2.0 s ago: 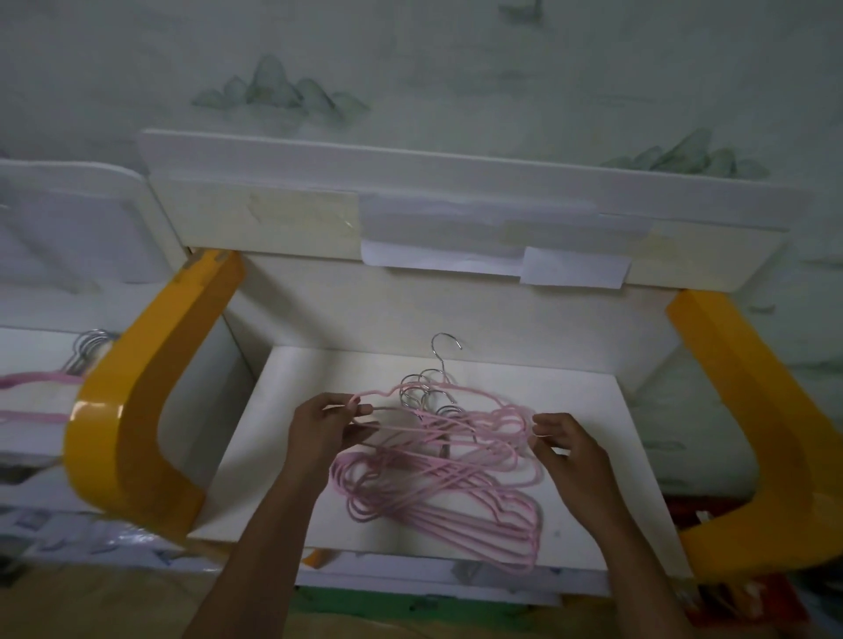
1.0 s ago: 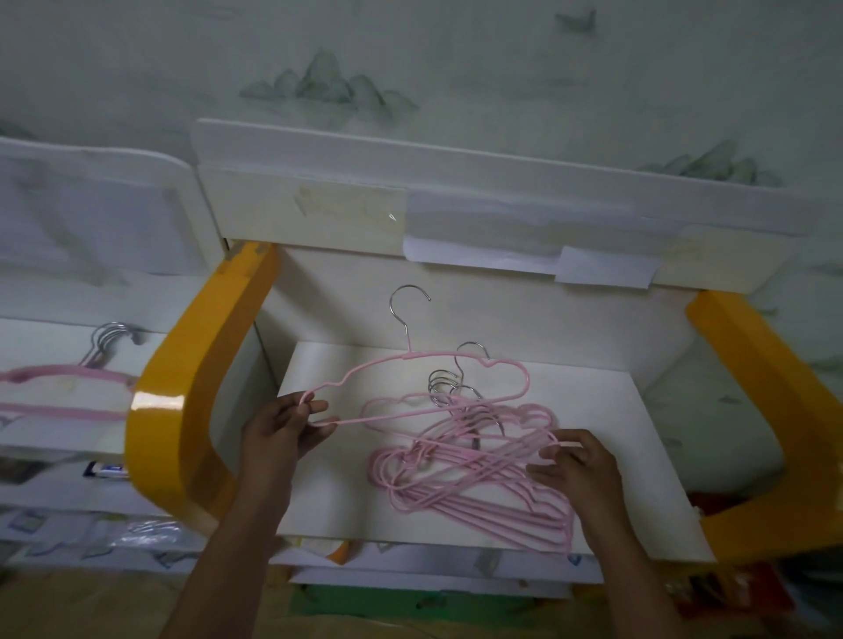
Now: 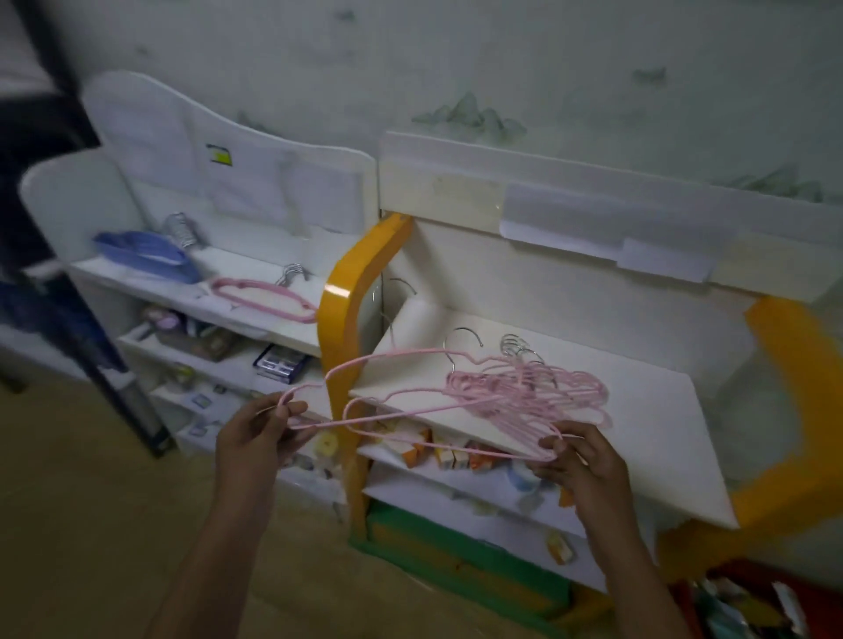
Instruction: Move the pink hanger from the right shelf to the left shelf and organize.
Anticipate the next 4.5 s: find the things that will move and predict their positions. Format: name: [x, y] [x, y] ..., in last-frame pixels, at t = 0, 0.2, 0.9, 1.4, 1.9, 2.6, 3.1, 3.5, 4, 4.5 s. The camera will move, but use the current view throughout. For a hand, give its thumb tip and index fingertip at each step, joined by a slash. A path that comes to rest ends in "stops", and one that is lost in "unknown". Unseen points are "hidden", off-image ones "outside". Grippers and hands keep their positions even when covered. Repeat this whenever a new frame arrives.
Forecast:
pink hanger: [399, 383] [329, 378] [109, 339] [101, 312] [159, 267] [221, 256] [252, 281] [267, 294] [271, 299] [273, 302]
pink hanger: [450, 420] [384, 412] [168, 359] [168, 321] [215, 271] [252, 278] [255, 287] hidden hidden hidden
left hand: [285, 408]/[294, 398] [197, 420]/[208, 411] outside outside [38, 282]/[49, 274] [133, 250]/[140, 248] [180, 261]/[186, 259] [203, 272]/[205, 270] [218, 269]/[214, 275] [209, 275]/[222, 271]
right hand: [558, 442]/[553, 432] [494, 420]/[491, 411] [259, 361]/[260, 354] [242, 321]/[244, 316] [273, 273]/[277, 269] [303, 294]/[304, 290] [316, 303]/[313, 302] [315, 294]/[316, 295] [309, 302]/[318, 302] [310, 307]/[312, 305]

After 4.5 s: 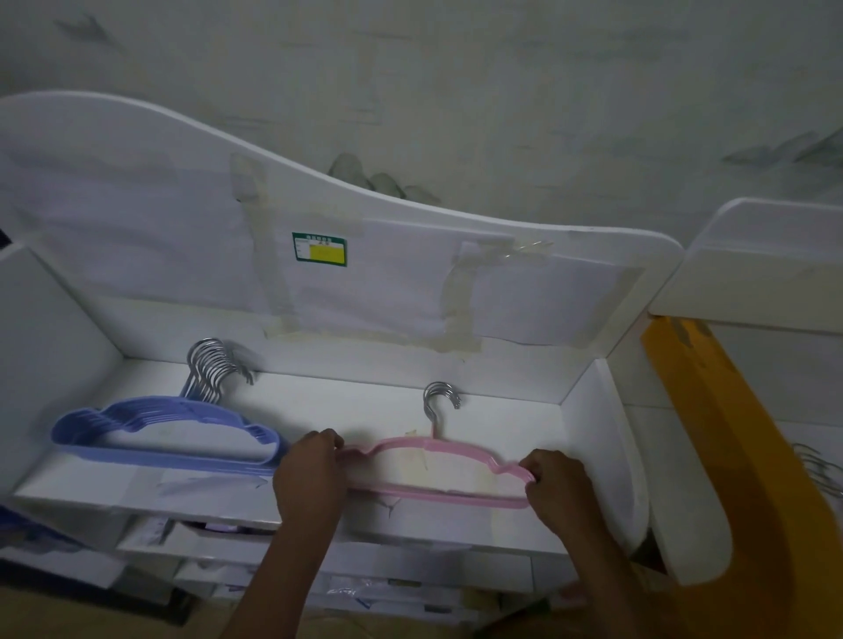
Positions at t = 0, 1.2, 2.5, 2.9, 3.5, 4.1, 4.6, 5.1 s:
left hand: [326, 460]/[340, 442] [342, 448]/[353, 440] outside/[515, 609] outside outside outside outside outside
right hand: [528, 481]/[521, 473] [515, 472]/[512, 468] outside outside outside outside outside outside

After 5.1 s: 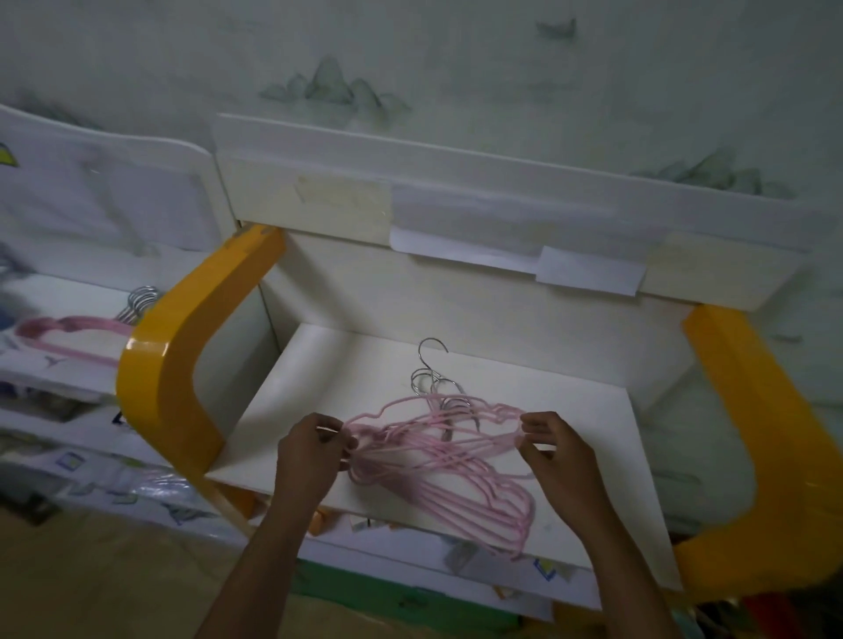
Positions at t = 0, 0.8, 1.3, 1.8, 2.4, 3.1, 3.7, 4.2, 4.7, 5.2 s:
pink hanger: [432, 422] [425, 374] [427, 368] [394, 425] [158, 527] outside outside outside outside [36, 302]
pink hanger: hidden [447, 442] [446, 435] [445, 467] [275, 514] outside outside outside [59, 317] [95, 337]
left hand: [345, 437]/[345, 436] [333, 382]/[340, 377] [330, 380]/[339, 373] [271, 473]/[280, 462] outside outside outside outside outside outside
right hand: [520, 443]/[522, 425] [522, 424]/[526, 413] [539, 413]/[536, 412] [563, 465]/[560, 457] [397, 506]/[400, 486] [37, 525]/[41, 511] [6, 391]/[13, 382] [66, 330]/[76, 324] [114, 320]/[120, 315] [146, 350]/[149, 341]

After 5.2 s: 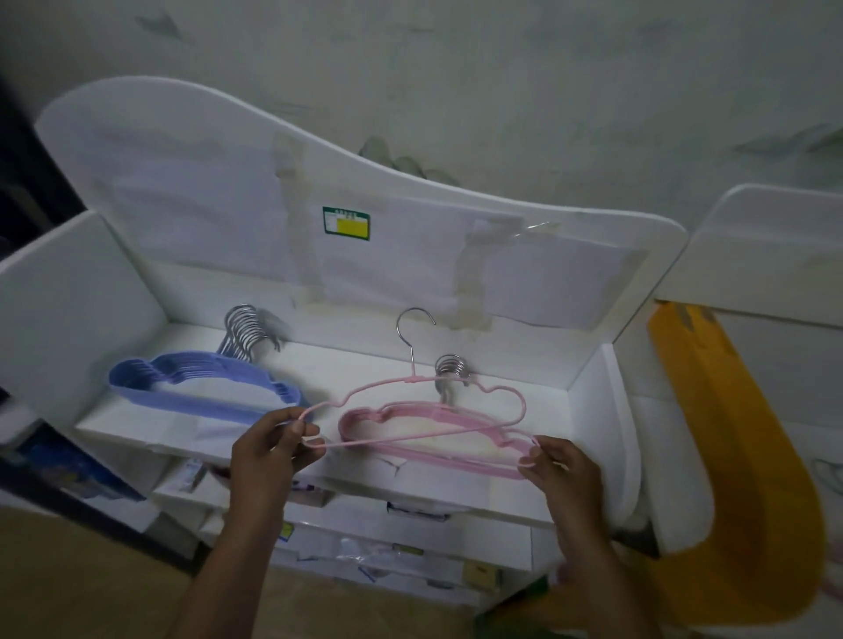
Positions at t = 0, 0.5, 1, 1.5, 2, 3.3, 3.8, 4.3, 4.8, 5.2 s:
pink hanger: [415, 408] [431, 421] [441, 430] [440, 433] [437, 431] [454, 439] stops
left hand: [299, 423]/[307, 415] [321, 419]/[328, 412] [346, 414]/[352, 411] [348, 423]/[358, 409] [359, 413]/[374, 403] [375, 417]/[373, 390] [488, 574]/[486, 521] outside outside outside
right hand: [531, 455]/[533, 444] [550, 447]/[537, 447] [547, 447]/[543, 435] [528, 449]/[524, 440] [518, 440]/[512, 440] [530, 451]/[534, 431] [712, 618]/[720, 568] outside outside outside

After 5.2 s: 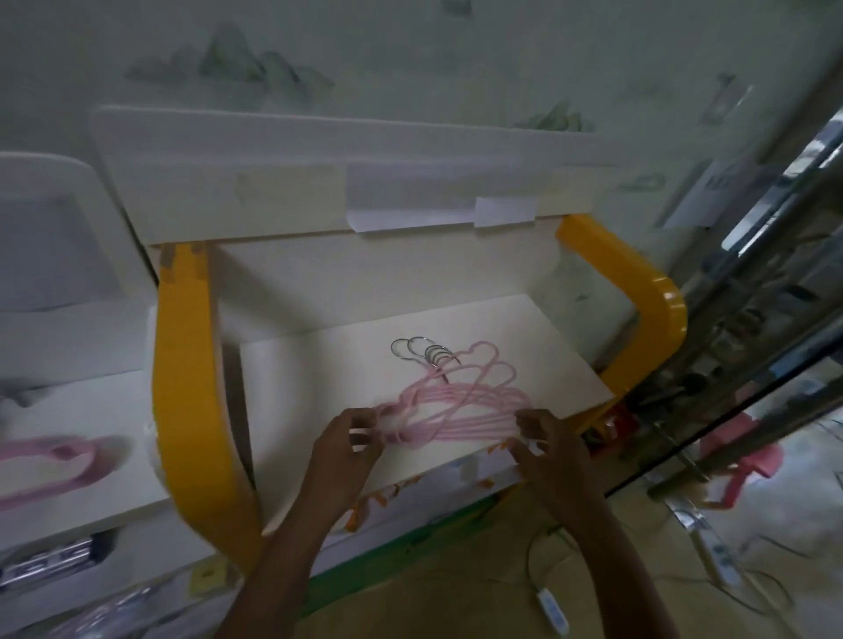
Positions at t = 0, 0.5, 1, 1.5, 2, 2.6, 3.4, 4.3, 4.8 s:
pink hanger: [445, 386] [442, 385] [449, 382] [440, 344] [452, 339] [433, 347] outside outside outside
pink hanger: hidden hidden [463, 398] [456, 385] [453, 387] [461, 386] outside outside outside
left hand: [380, 445]/[379, 424] [392, 439]/[388, 433] [406, 424]/[408, 420] [389, 399]/[395, 391] [402, 395]/[407, 385] [369, 428]/[377, 414] unknown
right hand: [509, 441]/[515, 417] [506, 419]/[505, 398] [517, 381]/[513, 366] [516, 369]/[511, 359] [511, 368]/[506, 364] [533, 354]/[528, 352] [359, 588]/[347, 597] outside outside

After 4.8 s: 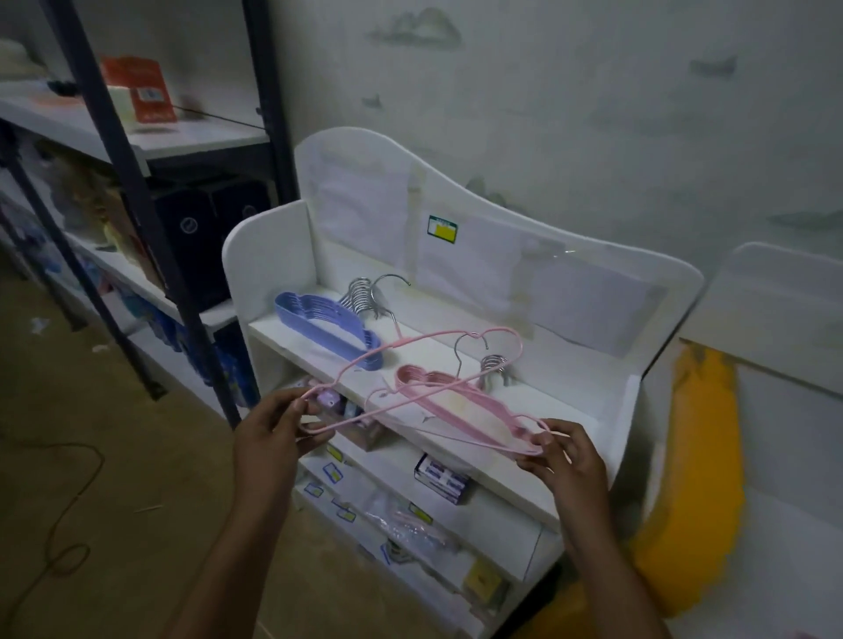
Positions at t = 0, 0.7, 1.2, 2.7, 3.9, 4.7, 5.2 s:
pink hanger: [411, 370] [441, 349] [455, 372] [463, 394] [462, 399] [463, 399] [450, 384]
pink hanger: [456, 415] [463, 394] [462, 401] hidden hidden hidden hidden
left hand: [298, 405]/[314, 394] [359, 338]/[369, 338] [380, 348]/[388, 348] [407, 363]/[407, 359] [405, 363]/[421, 365] [409, 368]/[422, 361] [427, 383]/[432, 353]
right hand: [540, 433]/[540, 425] [534, 435]/[532, 427] [548, 438]/[544, 435] [536, 438]/[539, 434] [527, 432]/[521, 437] [530, 440]/[524, 437] [530, 442]/[549, 427]

